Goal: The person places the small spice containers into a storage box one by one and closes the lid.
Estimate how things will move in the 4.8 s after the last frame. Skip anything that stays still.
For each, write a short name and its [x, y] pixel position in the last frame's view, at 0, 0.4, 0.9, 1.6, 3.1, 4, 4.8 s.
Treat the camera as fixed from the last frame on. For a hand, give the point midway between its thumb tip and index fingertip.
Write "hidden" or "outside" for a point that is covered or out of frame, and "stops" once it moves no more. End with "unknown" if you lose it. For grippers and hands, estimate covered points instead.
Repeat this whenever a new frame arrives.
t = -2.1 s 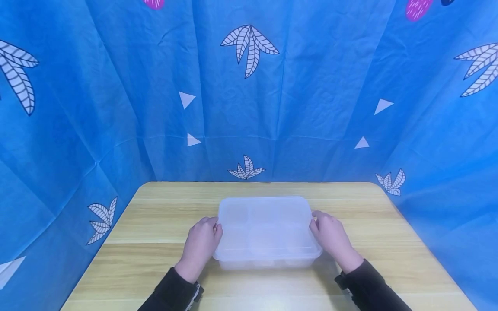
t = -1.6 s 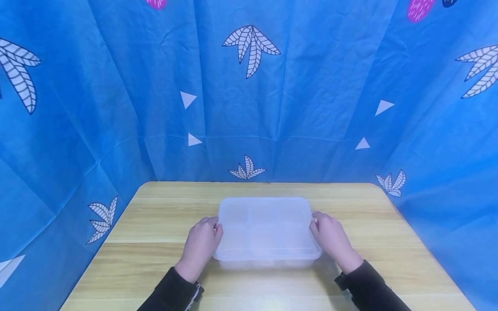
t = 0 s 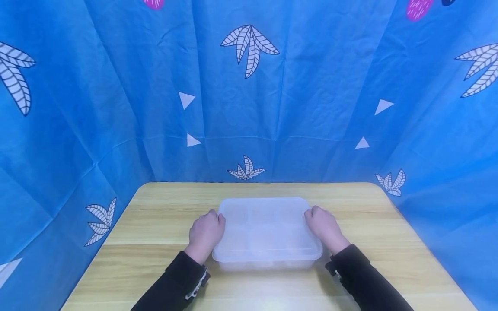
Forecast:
left hand: [213, 221] [213, 219] [215, 220] [215, 217] [213, 226] [212, 251] [217, 246]
right hand: [305, 215] [305, 213] [304, 211] [304, 211] [303, 211] [297, 200] [298, 201]

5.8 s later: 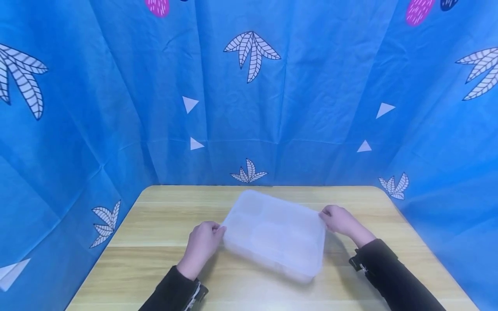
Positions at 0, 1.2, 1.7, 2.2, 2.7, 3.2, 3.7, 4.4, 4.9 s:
left hand: [217, 229] [225, 208] [232, 200] [239, 196] [240, 196] [238, 207] [240, 217] [238, 212] [242, 213]
right hand: [315, 218] [321, 250] [316, 260] [312, 268] [310, 271] [305, 246] [300, 217] [298, 211] [298, 210]

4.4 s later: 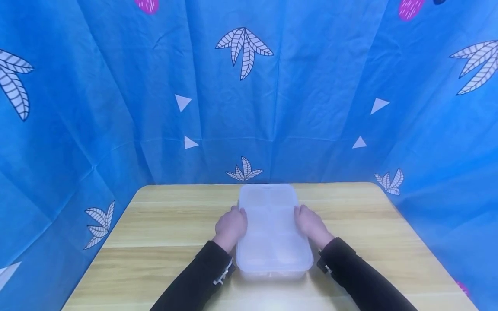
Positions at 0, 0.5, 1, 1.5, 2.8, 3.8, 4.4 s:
left hand: [233, 210] [237, 211] [237, 212] [235, 210] [235, 254] [236, 257] [228, 251]
right hand: [294, 208] [293, 208] [292, 208] [292, 208] [289, 192] [282, 186] [296, 191]

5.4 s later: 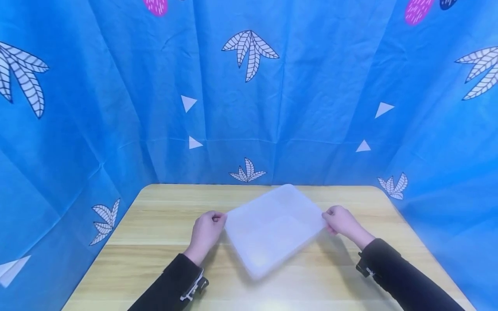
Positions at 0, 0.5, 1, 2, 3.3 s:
left hand: [219, 217] [224, 208] [226, 204] [224, 221] [224, 226]
right hand: [319, 220] [325, 233] [325, 245] [322, 235] [318, 224]

